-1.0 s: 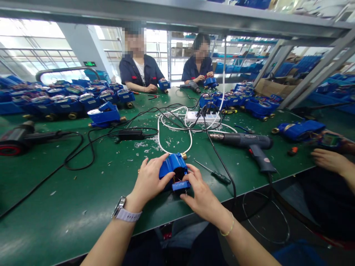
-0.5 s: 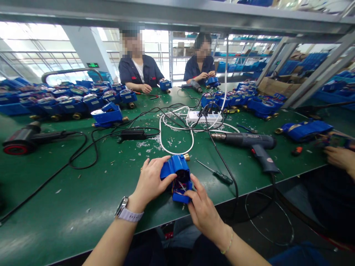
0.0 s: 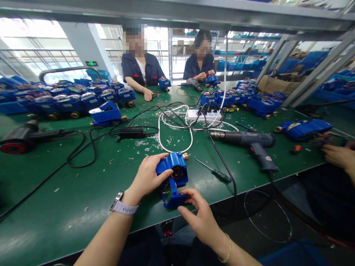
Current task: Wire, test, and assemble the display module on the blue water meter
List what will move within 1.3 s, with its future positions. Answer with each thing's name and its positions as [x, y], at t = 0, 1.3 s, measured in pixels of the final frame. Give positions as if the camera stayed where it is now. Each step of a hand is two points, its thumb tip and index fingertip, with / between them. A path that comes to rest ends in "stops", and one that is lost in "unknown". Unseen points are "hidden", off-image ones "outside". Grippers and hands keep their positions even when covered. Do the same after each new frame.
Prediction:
blue water meter body with brass fittings: [174, 166] [162, 168]
blue display module with wires: [173, 196] [162, 198]
left hand: [170, 168]/[168, 155] [162, 203]/[163, 193]

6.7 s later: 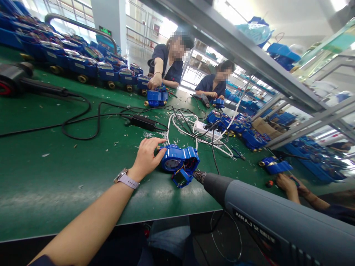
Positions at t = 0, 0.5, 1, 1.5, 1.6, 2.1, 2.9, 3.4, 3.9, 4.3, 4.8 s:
blue display module with wires: [182, 177] [182, 177] [182, 177] [182, 177] [182, 177] [182, 179] [184, 179] [183, 179] [185, 179] [181, 181] [177, 184]
gray-blue heat gun with metal nozzle: [277, 220] [266, 198] [258, 183] [238, 161] [238, 161] [238, 161] hidden hidden hidden hidden hidden
left hand: [165, 148]/[166, 142] [166, 150]/[168, 144] [178, 165]/[180, 150] [177, 162]/[181, 151] [177, 162]/[181, 151] [178, 162]/[181, 151] [178, 162]/[181, 151] [177, 163]/[180, 151] [177, 162]/[181, 151] [176, 161]/[180, 151] [178, 189]/[182, 172]

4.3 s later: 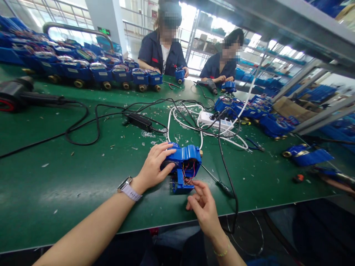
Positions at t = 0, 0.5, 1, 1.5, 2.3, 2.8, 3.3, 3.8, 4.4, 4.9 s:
blue water meter body with brass fittings: [184, 157] [180, 157] [181, 158] [183, 157] [182, 164] stops
blue display module with wires: [183, 183] [177, 188] [176, 186] [180, 185] [167, 192] [168, 189] [171, 192] [169, 194] [176, 195] [172, 194]
left hand: [172, 163]/[176, 151] [177, 195]/[181, 175] [177, 190]/[180, 173] [180, 189]/[181, 169] [166, 201]/[166, 179] [163, 198]/[167, 178] [166, 201]/[172, 183] [166, 202]/[175, 200] [168, 202]/[175, 201] [167, 203]/[171, 200]
right hand: [188, 196]/[191, 185] [184, 196]/[184, 190] [185, 194]/[183, 191] [186, 193]/[185, 185] [179, 202]/[175, 193] [187, 192]/[183, 181] [185, 197]/[183, 184] [178, 196]/[178, 194] [190, 184]/[189, 186] [186, 211]/[182, 200]

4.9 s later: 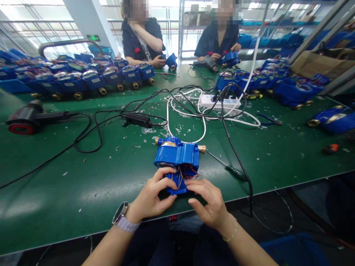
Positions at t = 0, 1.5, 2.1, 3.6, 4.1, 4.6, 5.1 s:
blue display module with wires: [177, 185] [175, 188] [175, 188] [177, 195] [174, 194] stops
left hand: [173, 194]/[176, 191] [175, 196]/[166, 193] [174, 197]/[166, 196] [178, 206]/[170, 200] [165, 195]/[172, 191] [177, 186]/[174, 183] [180, 187]/[178, 194]
right hand: [190, 200]/[185, 190] [201, 186]/[196, 191] [185, 190]/[183, 178] [193, 213]/[194, 195] [182, 205]/[173, 202] [182, 202]/[171, 198] [183, 199]/[172, 195]

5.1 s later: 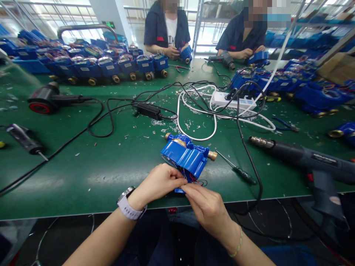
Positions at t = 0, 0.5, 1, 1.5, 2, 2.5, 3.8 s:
left hand: [187, 181]/[184, 188] [188, 178]/[177, 187] [185, 179]/[177, 185] [186, 180]/[177, 186] [187, 180]/[176, 187] [185, 171]/[182, 183] [180, 185]/[181, 191]

